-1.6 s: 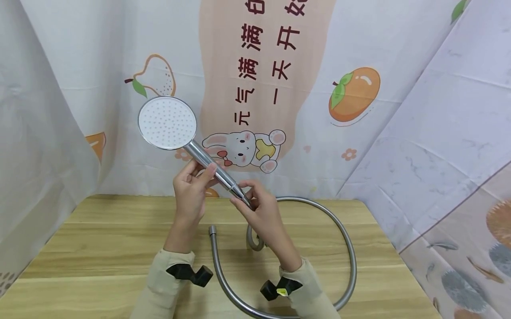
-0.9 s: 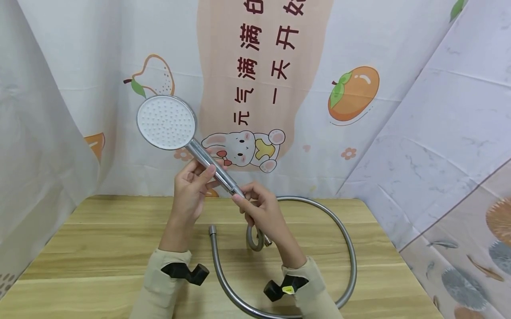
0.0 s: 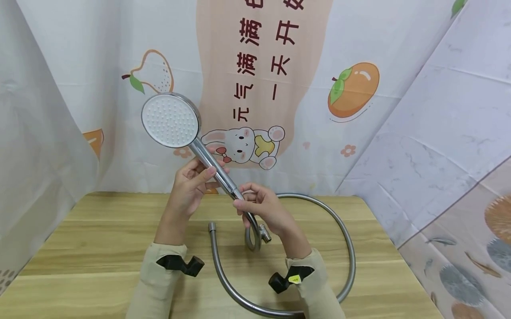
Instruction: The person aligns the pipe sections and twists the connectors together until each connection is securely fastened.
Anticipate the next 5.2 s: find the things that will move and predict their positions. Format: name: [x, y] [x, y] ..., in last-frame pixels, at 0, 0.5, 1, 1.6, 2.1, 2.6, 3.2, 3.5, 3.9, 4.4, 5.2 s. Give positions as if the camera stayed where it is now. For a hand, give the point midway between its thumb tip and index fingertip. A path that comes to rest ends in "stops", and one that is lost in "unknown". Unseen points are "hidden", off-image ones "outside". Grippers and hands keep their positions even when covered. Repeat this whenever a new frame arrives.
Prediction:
right hand: [232, 201] [232, 197] [238, 194] [239, 192] [238, 192] [238, 193] [236, 190] [237, 195] [235, 195] [235, 194] [233, 201]

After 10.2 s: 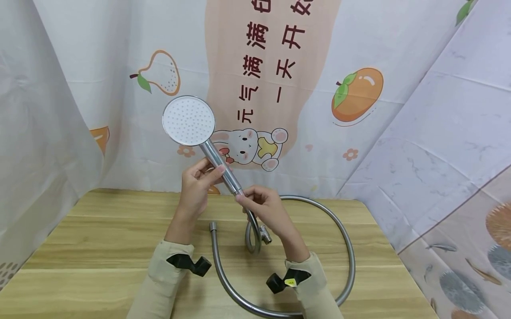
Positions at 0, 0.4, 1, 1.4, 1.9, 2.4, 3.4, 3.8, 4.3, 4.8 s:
chrome handheld shower head: [204, 143] [204, 143] [204, 143] [205, 144] [204, 143] [204, 143] [202, 140] [201, 136] [207, 125] [181, 110]
flexible metal shower hose: [335, 217] [334, 218] [334, 218] [334, 218] [333, 217] [333, 218] [333, 218] [334, 218] [339, 222] [342, 226]
left hand: [221, 160] [220, 160] [219, 160] [220, 160] [219, 160] [219, 159] [216, 156] [210, 150] [213, 142] [192, 130]
right hand: [235, 202] [234, 203] [233, 202] [233, 202] [232, 205] [230, 207] [230, 204] [229, 206] [232, 208] [245, 205]

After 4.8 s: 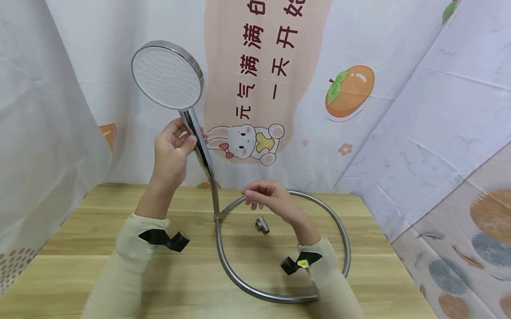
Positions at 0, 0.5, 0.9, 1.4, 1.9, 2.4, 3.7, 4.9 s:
chrome handheld shower head: [182, 107] [149, 109] [132, 121] [112, 134] [105, 141] [104, 147] [122, 175] [130, 186]
flexible metal shower hose: [330, 213] [330, 216] [331, 217] [331, 216] [331, 217] [331, 215] [334, 221] [336, 226]
left hand: [193, 125] [165, 127] [146, 136] [130, 145] [124, 151] [121, 156] [135, 177] [143, 185]
right hand: [242, 195] [253, 200] [257, 205] [262, 211] [264, 216] [261, 222] [258, 226] [256, 224]

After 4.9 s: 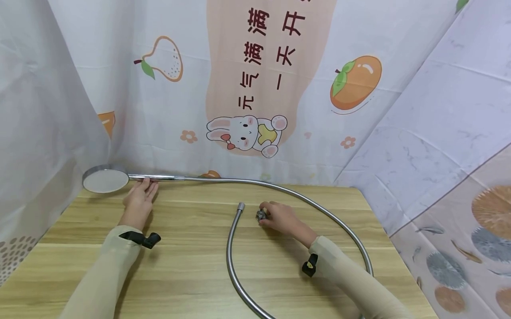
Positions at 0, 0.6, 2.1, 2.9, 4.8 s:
chrome handheld shower head: [129, 177] [130, 181] [129, 184] [129, 196] hidden
left hand: [143, 176] [142, 181] [144, 183] [148, 190] unknown

